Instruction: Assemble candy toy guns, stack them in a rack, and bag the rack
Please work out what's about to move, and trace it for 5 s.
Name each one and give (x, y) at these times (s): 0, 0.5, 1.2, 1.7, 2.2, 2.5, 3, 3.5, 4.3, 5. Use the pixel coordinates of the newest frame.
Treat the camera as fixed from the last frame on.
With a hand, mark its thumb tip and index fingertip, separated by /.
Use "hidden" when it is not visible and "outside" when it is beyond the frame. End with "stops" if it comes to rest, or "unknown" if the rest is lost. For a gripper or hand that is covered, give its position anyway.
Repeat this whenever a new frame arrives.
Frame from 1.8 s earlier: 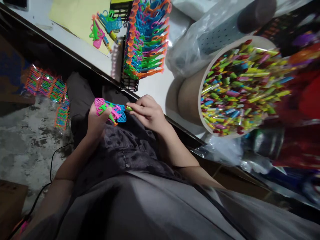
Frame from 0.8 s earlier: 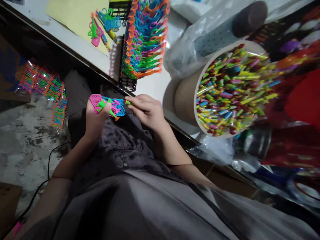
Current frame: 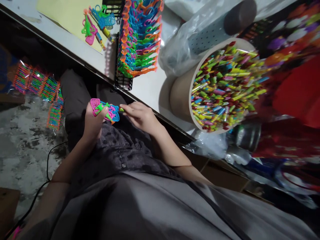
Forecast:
blue toy gun with pink trigger: (113, 113) (115, 111) (117, 97) (106, 100) (101, 99) (113, 109) (93, 101) (96, 98) (96, 96) (101, 114)
pink toy gun with green trigger: (100, 108) (106, 114) (109, 110) (106, 105) (105, 110) (111, 123) (100, 112) (104, 113) (104, 108) (151, 81)
yellow-green candy stick: (122, 109) (129, 109) (134, 103) (126, 108) (120, 112) (118, 131) hidden hidden hidden (104, 126)
pink candy stick: hidden hidden hidden hidden (256, 83) (119, 115) (116, 113) (118, 105) (114, 103) (141, 82)
left hand: (109, 108)/(101, 104) (118, 117)/(112, 112) (116, 113)/(113, 112) (109, 108)/(112, 104) (107, 109)/(111, 107) (118, 126)/(109, 130) (102, 112)/(106, 108) (112, 112)/(111, 111) (101, 104)/(107, 107) (103, 119)/(99, 114)
right hand: (125, 115)/(117, 107) (126, 115)/(122, 107) (127, 108)/(124, 99) (216, 91)/(222, 89) (156, 109)/(149, 107) (114, 124)/(113, 117) (108, 115)/(111, 114) (114, 108)/(112, 102) (115, 108)/(111, 104) (142, 80)/(141, 77)

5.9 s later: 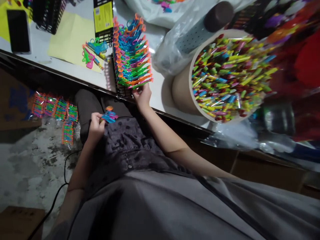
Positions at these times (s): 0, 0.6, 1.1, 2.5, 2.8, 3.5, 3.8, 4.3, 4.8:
black rack stacked with colorful toy guns: (131, 55) (131, 55) (128, 52) (128, 55) (144, 59) (147, 62) (148, 58) (134, 54) (131, 51)
blue toy gun with pink trigger: (111, 116) (111, 110) (112, 82) hidden hidden hidden hidden hidden hidden
pink toy gun with green trigger: (139, 84) (131, 83) hidden hidden hidden hidden hidden hidden hidden
right hand: (134, 90)/(136, 86) (131, 87)/(134, 86) (129, 85)/(130, 83) (132, 85)/(134, 83) unknown

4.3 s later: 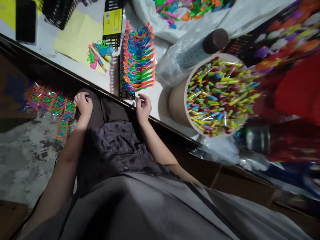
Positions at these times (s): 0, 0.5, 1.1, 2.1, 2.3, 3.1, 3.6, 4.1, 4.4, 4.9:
black rack stacked with colorful toy guns: (138, 60) (136, 57) (137, 55) (132, 64) (133, 62) stops
blue toy gun with green trigger: (103, 49) (103, 49) (103, 49) (103, 49) (103, 49) (103, 49) (95, 50) (105, 87) (110, 108) (105, 113)
pink toy gun with green trigger: (93, 59) (93, 59) (93, 59) (93, 59) (93, 59) (93, 59) (85, 50) (103, 84) (115, 104) (118, 110)
left hand: (88, 98)/(90, 95) (121, 90)/(117, 84) (119, 90)/(117, 86) (118, 91)/(116, 85) (119, 92)/(117, 86) (107, 62)/(102, 55) (97, 65)/(95, 59) unknown
right hand: (138, 98)/(136, 95) (136, 88)/(137, 87) (132, 89)/(135, 90) (131, 92)/(130, 88) (131, 92)/(131, 88) (141, 91)/(139, 92) (141, 90)/(139, 91) (133, 111)/(126, 112) (110, 115)/(106, 119) (120, 116)/(120, 119)

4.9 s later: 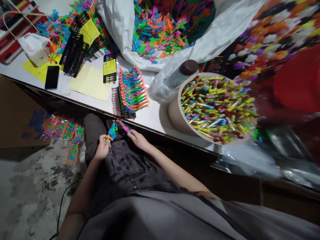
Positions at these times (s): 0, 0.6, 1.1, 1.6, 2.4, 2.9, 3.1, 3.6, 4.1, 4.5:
black rack stacked with colorful toy guns: (132, 92) (132, 92) (132, 92) (133, 88) (132, 86) (135, 87) (137, 88) (144, 91) stops
blue toy gun with green trigger: (113, 131) (108, 127) (110, 118) (122, 110) hidden hidden hidden hidden hidden hidden
pink toy gun with green trigger: (125, 128) (148, 122) (147, 111) (136, 109) hidden hidden hidden hidden hidden hidden
left hand: (110, 140)/(107, 137) (104, 132)/(104, 133) (114, 122)/(113, 122) (121, 113)/(120, 113) (123, 112)/(122, 110) (128, 113)/(126, 110) (132, 113)/(130, 112) (139, 116)/(139, 115) (137, 119)/(138, 118) (131, 120)/(134, 119)
right hand: (127, 133)/(127, 137) (144, 127)/(144, 127) (139, 112)/(138, 111) (136, 113)/(136, 112) (135, 111)/(135, 109) (138, 110)/(139, 107) (142, 112)/(143, 110) (140, 116)/(140, 117) (139, 118)/(142, 119) (141, 116)/(143, 119)

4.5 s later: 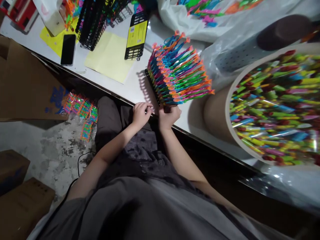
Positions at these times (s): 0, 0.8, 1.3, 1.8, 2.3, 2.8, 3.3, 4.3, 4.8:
black rack stacked with colorful toy guns: (178, 72) (166, 72) (155, 72) (157, 70) (161, 69) stops
left hand: (148, 108)/(152, 108) (144, 105)/(140, 99) (136, 101)/(133, 98) (136, 100)/(133, 99) (139, 101)/(135, 100) (137, 104)/(139, 95) (112, 102)/(110, 92) (107, 108)/(101, 100) (107, 108)/(104, 99)
right hand: (162, 105)/(164, 109) (164, 108)/(166, 104) (151, 104)/(155, 106) (152, 103)/(156, 106) (153, 104)/(156, 107) (154, 109)/(155, 97) (234, 96)/(226, 84) (248, 84)/(249, 77) (284, 86)/(275, 76)

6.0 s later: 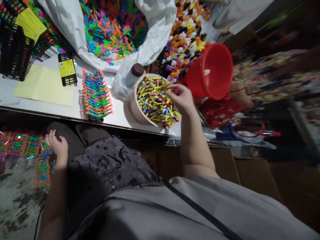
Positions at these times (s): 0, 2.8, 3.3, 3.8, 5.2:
green toy gun with pink trigger: hidden hidden (145, 106) (91, 134) (78, 158)
small bunch of wrapped candy sticks: (169, 87) (165, 98) (168, 99) (112, 128) (89, 149)
right hand: (170, 89)/(163, 90) (158, 103)/(162, 94) (156, 101)/(155, 94) (101, 133)/(97, 131) (86, 155)/(83, 153)

